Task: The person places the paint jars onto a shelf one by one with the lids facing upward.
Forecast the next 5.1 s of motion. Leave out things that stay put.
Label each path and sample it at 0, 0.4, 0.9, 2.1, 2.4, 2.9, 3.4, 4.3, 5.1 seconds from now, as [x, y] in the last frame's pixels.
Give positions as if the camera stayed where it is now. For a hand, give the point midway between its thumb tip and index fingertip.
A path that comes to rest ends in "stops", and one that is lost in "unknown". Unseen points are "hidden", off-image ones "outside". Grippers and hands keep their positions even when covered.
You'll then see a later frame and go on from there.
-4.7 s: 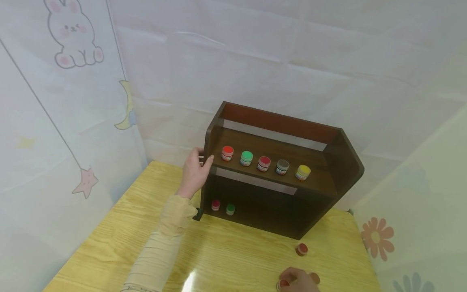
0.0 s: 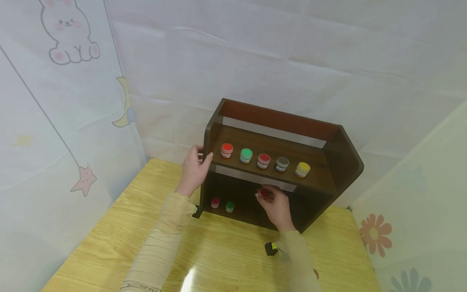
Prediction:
small paint jar with red lid: [263, 194] [258, 194] [252, 199] [249, 211] [247, 211] stops
right hand: [264, 193] [260, 193] [253, 201] [250, 211] [250, 210] [248, 209] [248, 209] [255, 207] [275, 217]

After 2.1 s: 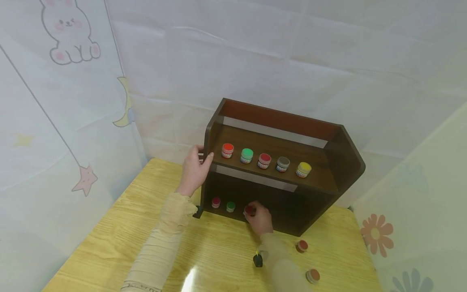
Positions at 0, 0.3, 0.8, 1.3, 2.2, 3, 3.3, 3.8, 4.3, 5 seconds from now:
right hand: [251, 211] [250, 210] [249, 209] [249, 209] [256, 207] [276, 217] [289, 219] [311, 225] [324, 228] [317, 234]

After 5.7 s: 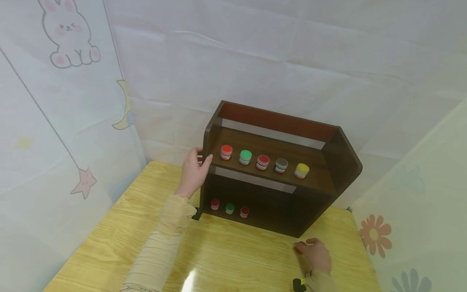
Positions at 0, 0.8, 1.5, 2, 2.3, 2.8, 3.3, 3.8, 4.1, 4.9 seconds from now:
small paint jar with dark red lid: [299, 247] [298, 248] [299, 248] [299, 246] [299, 242] [299, 238] [300, 231] [300, 226] [299, 223] [298, 218]
right hand: [307, 245] [302, 249] [304, 249] [304, 248] [305, 245] [302, 239] [300, 231] [301, 224] [301, 222] [301, 218]

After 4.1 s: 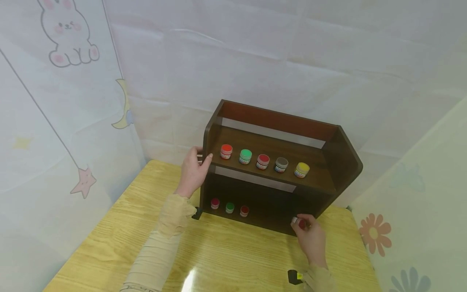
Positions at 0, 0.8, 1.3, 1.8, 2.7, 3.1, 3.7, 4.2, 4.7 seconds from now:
small paint jar with dark red lid: [299, 222] [298, 217] [296, 213] [293, 209] [285, 201] [279, 201] [275, 201] [271, 203] [268, 207]
right hand: [301, 221] [301, 217] [299, 213] [295, 208] [286, 199] [282, 201] [277, 201] [272, 204] [270, 208]

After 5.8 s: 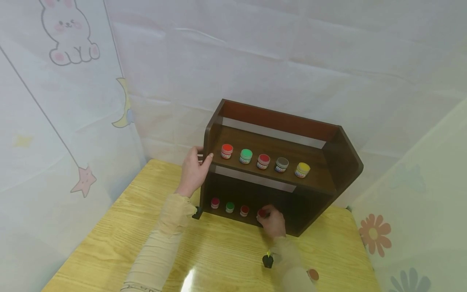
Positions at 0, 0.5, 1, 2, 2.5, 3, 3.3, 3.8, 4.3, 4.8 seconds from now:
right hand: [265, 215] [265, 215] [266, 214] [275, 216] [285, 214] [298, 213] [308, 215] [321, 222] [327, 235] [326, 246]

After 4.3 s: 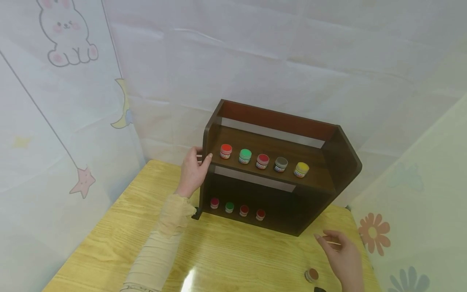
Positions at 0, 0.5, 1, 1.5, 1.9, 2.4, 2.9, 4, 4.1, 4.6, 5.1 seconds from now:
small paint jar with brown lid: [312, 275] [312, 275] [312, 275] [312, 275] [312, 275] [312, 275] [310, 275] [311, 272] [310, 272] [308, 266] [303, 260]
right hand: [326, 235] [325, 245] [319, 253] [316, 261] [314, 266] [313, 270] [311, 274] [311, 271] [311, 270] [310, 263] [306, 257]

